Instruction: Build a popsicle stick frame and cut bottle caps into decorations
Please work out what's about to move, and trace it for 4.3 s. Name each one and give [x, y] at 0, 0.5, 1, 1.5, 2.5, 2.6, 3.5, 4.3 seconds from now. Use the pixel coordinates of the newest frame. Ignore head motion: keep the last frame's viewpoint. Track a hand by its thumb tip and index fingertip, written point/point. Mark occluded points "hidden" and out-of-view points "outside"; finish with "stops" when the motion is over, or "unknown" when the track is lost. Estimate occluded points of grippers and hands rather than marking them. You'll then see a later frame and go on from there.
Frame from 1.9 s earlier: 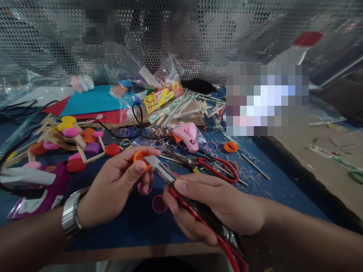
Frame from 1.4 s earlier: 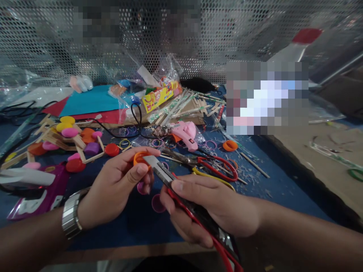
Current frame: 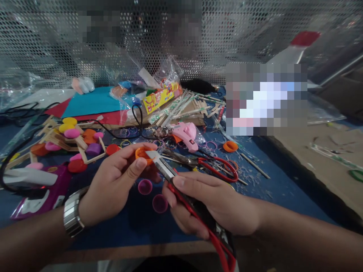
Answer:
right hand: [170, 174]/[171, 205] [167, 178]/[169, 208] [169, 174]/[170, 202] [169, 174]/[173, 203] [172, 177]/[177, 209] [172, 177]/[179, 209] [168, 179]/[170, 211] [169, 176]/[173, 206]

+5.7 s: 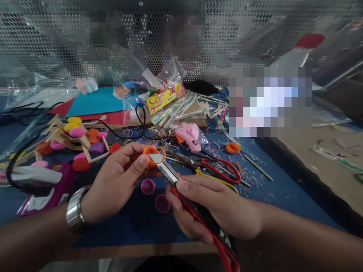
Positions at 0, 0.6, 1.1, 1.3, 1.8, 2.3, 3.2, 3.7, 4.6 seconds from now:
red and black utility knife: [197, 210] [194, 211] [196, 205] [197, 207] [194, 209] [196, 207] [197, 205] [198, 206] [197, 202]
left hand: [157, 153]/[155, 154] [159, 156]/[152, 155] [158, 157]/[153, 152] [156, 155]/[148, 150] [162, 159]/[148, 154] [157, 153]/[144, 150] [156, 156]/[143, 151] [158, 157]/[153, 145] [154, 154]/[151, 144]
right hand: [173, 178]/[177, 210] [170, 179]/[174, 210] [172, 175]/[177, 202] [172, 175]/[177, 204] [170, 178]/[174, 207] [172, 175]/[177, 203] [173, 174]/[176, 202] [173, 175]/[177, 204] [175, 173]/[179, 199]

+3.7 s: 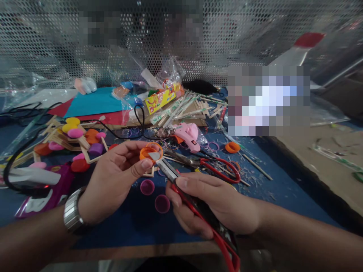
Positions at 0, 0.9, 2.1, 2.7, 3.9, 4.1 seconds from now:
left hand: [157, 157]/[152, 146] [153, 154]/[150, 145] [155, 158]/[148, 149] [157, 159]/[144, 149] [157, 164]/[140, 148] [159, 171]/[140, 151]

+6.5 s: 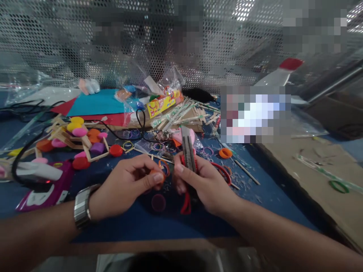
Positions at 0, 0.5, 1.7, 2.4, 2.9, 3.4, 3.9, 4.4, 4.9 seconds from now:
red and black utility knife: [188, 166] [185, 169] [185, 161] [232, 144] [200, 143] [182, 169] [187, 174] [175, 178] [173, 183]
orange bottle cap: [157, 177] [165, 184] [163, 197] [159, 188] [157, 181] stops
orange bottle cap: [226, 153] [226, 153] [226, 153] [226, 154] [184, 150] [161, 181] [146, 159] [141, 162] [135, 173]
left hand: [169, 173]/[161, 181] [172, 183]/[162, 189] [168, 206]/[170, 192] [159, 194]/[167, 189] [158, 189]/[165, 177] [166, 179]/[166, 169] [147, 156]/[152, 149] [144, 170]/[155, 154] [165, 182]/[151, 171]
right hand: [171, 163]/[176, 171] [165, 183]/[174, 183] [171, 161]/[171, 157] [222, 152]/[223, 149] [183, 156]/[185, 143] [158, 194]/[161, 171] [190, 167]/[165, 172] [166, 186]/[158, 172] [163, 190]/[157, 177]

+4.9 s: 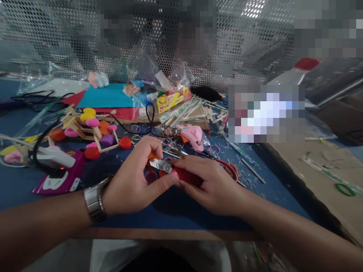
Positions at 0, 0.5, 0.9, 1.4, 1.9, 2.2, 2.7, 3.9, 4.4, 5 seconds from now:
red and black utility knife: [183, 175] [182, 181] [182, 182] [183, 183] [183, 182] [186, 169] [189, 165] [189, 176] [196, 185] [197, 187]
orange bottle cap: [151, 160] [148, 165] [147, 166] [147, 166] [147, 165] [153, 155] [159, 152] [156, 159] [158, 160] [159, 160]
left hand: [176, 172]/[163, 161] [185, 182]/[154, 169] [189, 186]/[151, 170] [184, 188]/[150, 172] [181, 182]/[151, 170] [174, 175]/[165, 153] [167, 158]/[171, 145] [169, 163]/[170, 154] [171, 165]/[171, 156] [173, 166]/[170, 162]
right hand: [173, 181]/[167, 168] [171, 186]/[167, 178] [172, 187]/[165, 176] [173, 189]/[167, 179] [173, 189]/[165, 176] [178, 176]/[171, 162] [184, 167]/[172, 160] [182, 167]/[188, 187] [185, 169]/[177, 184] [184, 170]/[177, 185]

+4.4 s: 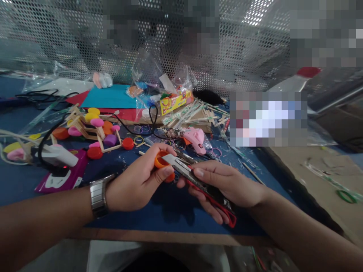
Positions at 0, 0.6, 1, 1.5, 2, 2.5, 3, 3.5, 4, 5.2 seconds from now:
red and black utility knife: [200, 187] [201, 189] [203, 188] [205, 157] [199, 169] [196, 170] [194, 170] [193, 172] stops
orange bottle cap: [162, 161] [163, 161] [166, 163] [165, 152] [160, 146] [159, 148] [158, 149] [157, 151] [158, 152] [157, 154]
left hand: [176, 166]/[175, 157] [177, 167]/[174, 164] [175, 166]/[179, 170] [171, 145]/[173, 153] [165, 142]/[169, 142] [164, 146]/[167, 144] [159, 147]/[165, 142] [170, 158]/[168, 150] [176, 164]/[166, 152] [182, 167]/[167, 154]
right hand: [189, 170]/[180, 186] [188, 171]/[181, 187] [188, 170]/[184, 186] [197, 165]/[184, 163] [186, 174]/[180, 161] [183, 174]/[177, 163] [182, 176]/[176, 163] stops

